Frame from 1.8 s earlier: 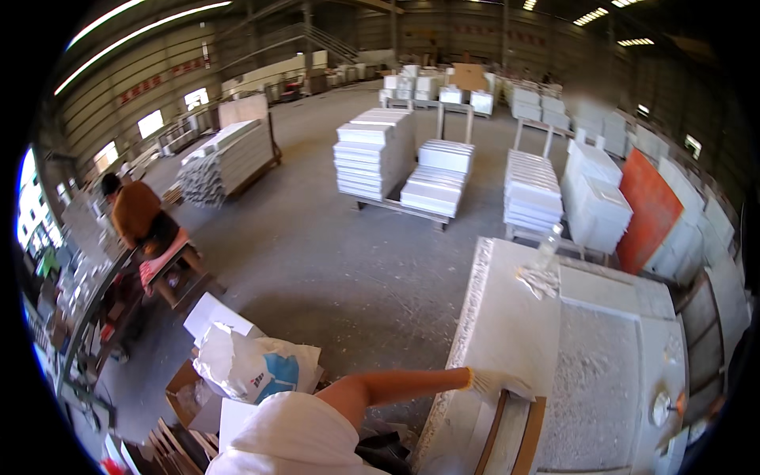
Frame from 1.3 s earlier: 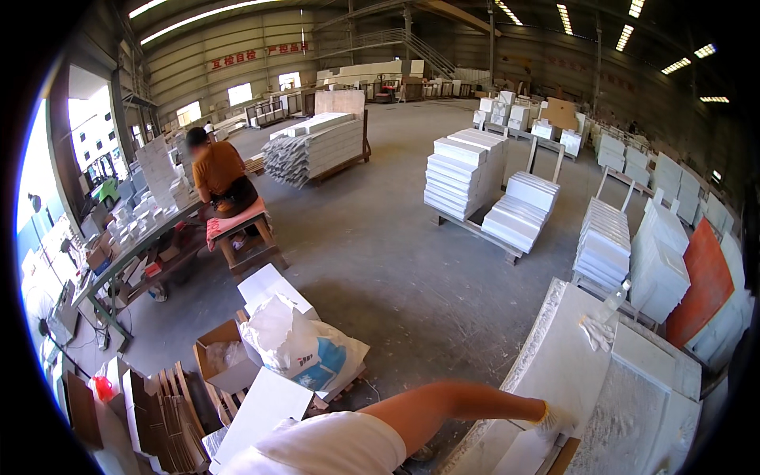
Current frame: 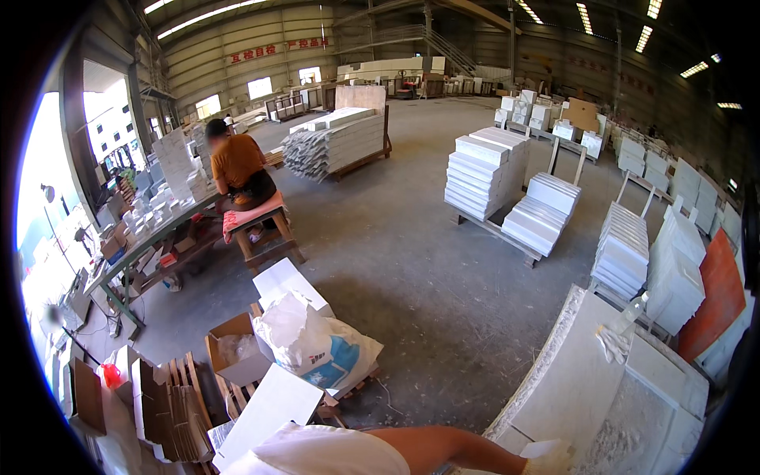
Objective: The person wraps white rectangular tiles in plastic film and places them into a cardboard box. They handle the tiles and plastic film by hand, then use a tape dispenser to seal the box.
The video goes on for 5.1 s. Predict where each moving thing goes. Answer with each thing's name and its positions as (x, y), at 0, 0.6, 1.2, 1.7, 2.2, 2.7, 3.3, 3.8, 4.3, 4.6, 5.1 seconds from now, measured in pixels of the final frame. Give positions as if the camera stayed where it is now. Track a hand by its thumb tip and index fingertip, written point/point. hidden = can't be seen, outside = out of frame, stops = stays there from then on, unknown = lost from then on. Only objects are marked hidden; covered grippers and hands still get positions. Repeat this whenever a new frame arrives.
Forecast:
left hand: outside/(561, 474) outside/(568, 474) outside outside outside outside outside outside outside outside outside

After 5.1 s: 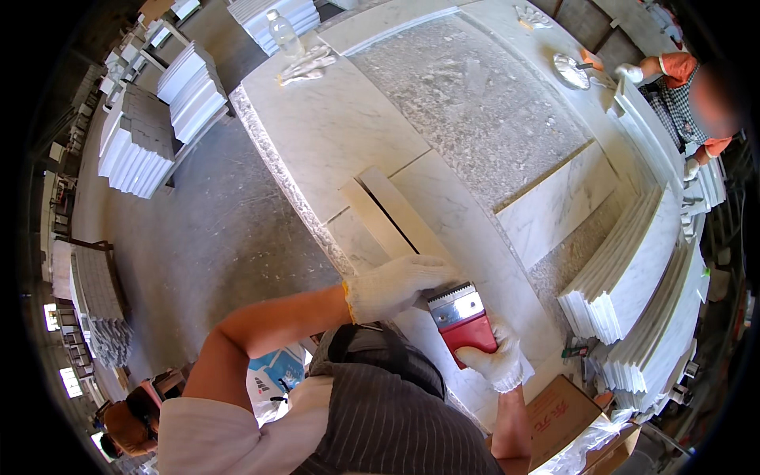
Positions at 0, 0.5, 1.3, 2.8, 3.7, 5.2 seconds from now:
long white cardboard box: (416, 255) (416, 255) (403, 234) (435, 270) (490, 318) (419, 281)
red tape dispenser: (463, 325) (449, 313) (430, 275) (433, 274) (544, 419) hidden
left hand: (457, 274)/(464, 286) (412, 230)/(414, 233) (363, 179)/(368, 184) (358, 234)/(405, 182) (487, 385)/(522, 357) (396, 166)/(395, 165)
right hand: (456, 351)/(462, 333) (453, 349)/(459, 321) (430, 300)/(441, 287) (432, 293)/(440, 275) (540, 425)/(547, 422) (506, 314)/(512, 300)

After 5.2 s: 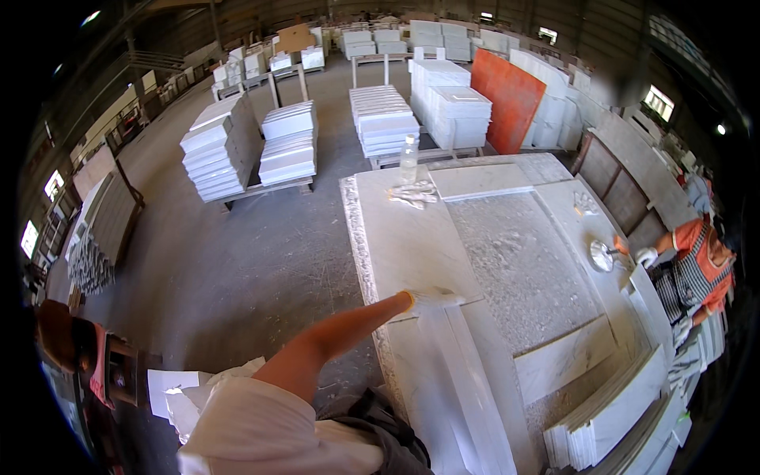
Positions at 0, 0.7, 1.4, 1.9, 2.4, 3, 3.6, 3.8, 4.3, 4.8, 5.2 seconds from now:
long white cardboard box: (461, 380) (426, 372) (379, 367) (300, 329) (268, 274) (277, 171) (283, 131) (281, 122) (289, 109) (291, 120) (282, 130)
left hand: (464, 300)/(458, 300) (437, 324)/(432, 333) (387, 339)/(382, 349) (292, 316)/(290, 325) (227, 263)/(234, 280) (233, 181)/(239, 193) (248, 140)/(253, 146) (248, 127)/(252, 135) (258, 115)/(261, 123) (263, 127)/(265, 134) (258, 130)/(261, 137)
right hand: (508, 423)/(512, 418) (467, 351)/(466, 349) (409, 318)/(407, 318) (330, 274)/(332, 281) (368, 246)/(368, 256) (321, 144)/(323, 154) (322, 114)/(325, 120) (319, 107)/(321, 114) (316, 97)/(317, 105) (319, 108)/(319, 115) (311, 123)/(309, 128)

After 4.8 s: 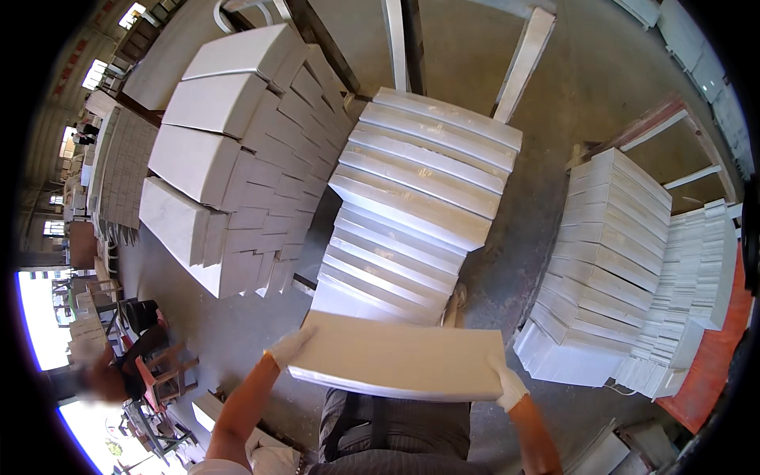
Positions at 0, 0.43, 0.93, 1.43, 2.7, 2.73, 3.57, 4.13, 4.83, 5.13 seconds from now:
long white cardboard box: (398, 359) (381, 272) (391, 233) (389, 234) (388, 236) (388, 235) (393, 226) (391, 232) stops
left hand: (314, 327)/(321, 332) (318, 232)/(326, 238) (315, 200)/(320, 210) (318, 204)/(316, 208) (329, 213)/(325, 213) (328, 212)/(325, 212) (309, 196)/(317, 200) (312, 196)/(320, 204) (309, 203)/(317, 209) (311, 204)/(317, 209)
right hand: (493, 355)/(482, 357) (466, 294)/(456, 296) (481, 254)/(464, 256) (460, 260)/(462, 263) (469, 264)/(462, 265) (470, 264)/(462, 265) (492, 265)/(485, 260) (493, 263)/(489, 260) (486, 265)/(477, 264) (492, 268)/(483, 267)

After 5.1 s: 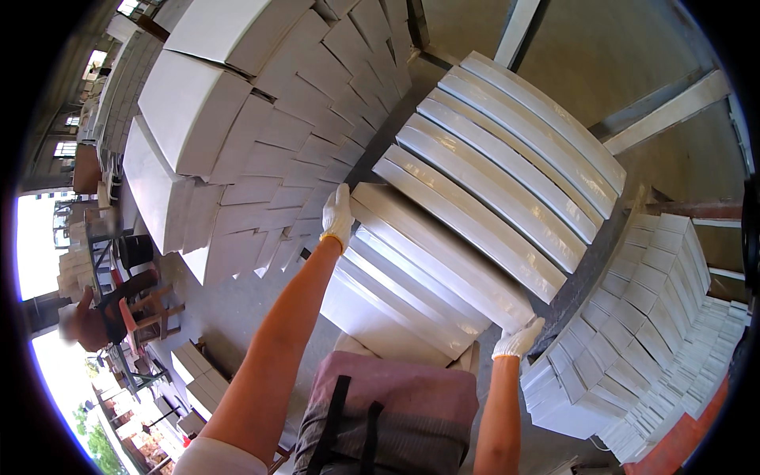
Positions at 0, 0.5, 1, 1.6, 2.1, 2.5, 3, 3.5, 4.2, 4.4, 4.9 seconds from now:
left hand: (342, 185)/(349, 190) (312, 349)/(313, 342) (340, 457)/(340, 451) outside outside (416, 473)/(419, 469) outside outside outside outside outside
right hand: (544, 318)/(532, 309) (541, 333)/(540, 330) (513, 357)/(514, 349) (256, 453)/(263, 444) (272, 465)/(277, 465) (261, 445)/(267, 441) outside (271, 439)/(271, 438) outside outside outside

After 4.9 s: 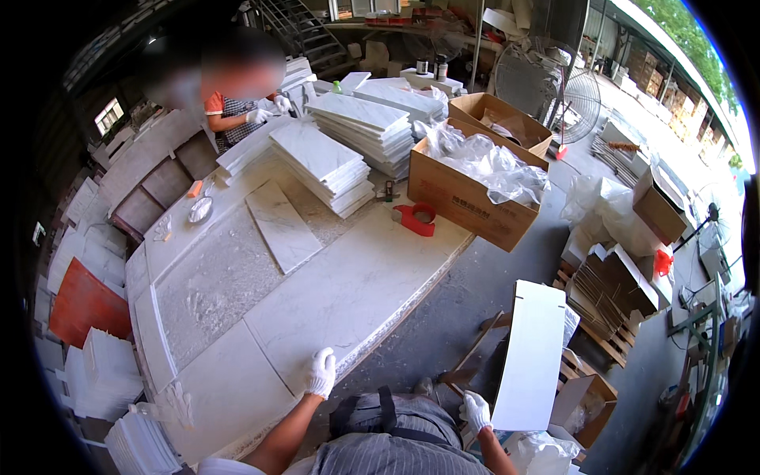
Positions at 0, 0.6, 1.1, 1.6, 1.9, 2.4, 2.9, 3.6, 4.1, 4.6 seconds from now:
white marble tile: (283, 226) (283, 226) (283, 226) (283, 226) (283, 226) (277, 223) (275, 217) (300, 260) (314, 282) (322, 274)
left hand: (329, 358)/(328, 354) (337, 333)/(335, 337) (343, 311)/(341, 315) (327, 288)/(318, 286) (300, 280)/(284, 278) (296, 272)/(281, 277) (283, 255)/(288, 261) (309, 281)/(313, 280) (334, 318)/(332, 315) (340, 320)/(348, 322)
right hand: (465, 396)/(461, 394) (435, 308)/(431, 307) (395, 253)/(390, 255) (339, 254)/(337, 250) (316, 258)/(319, 250) (309, 258)/(316, 256) (303, 229)/(308, 235) (341, 250)/(355, 256) (343, 257)/(344, 253) (385, 262)/(382, 257)

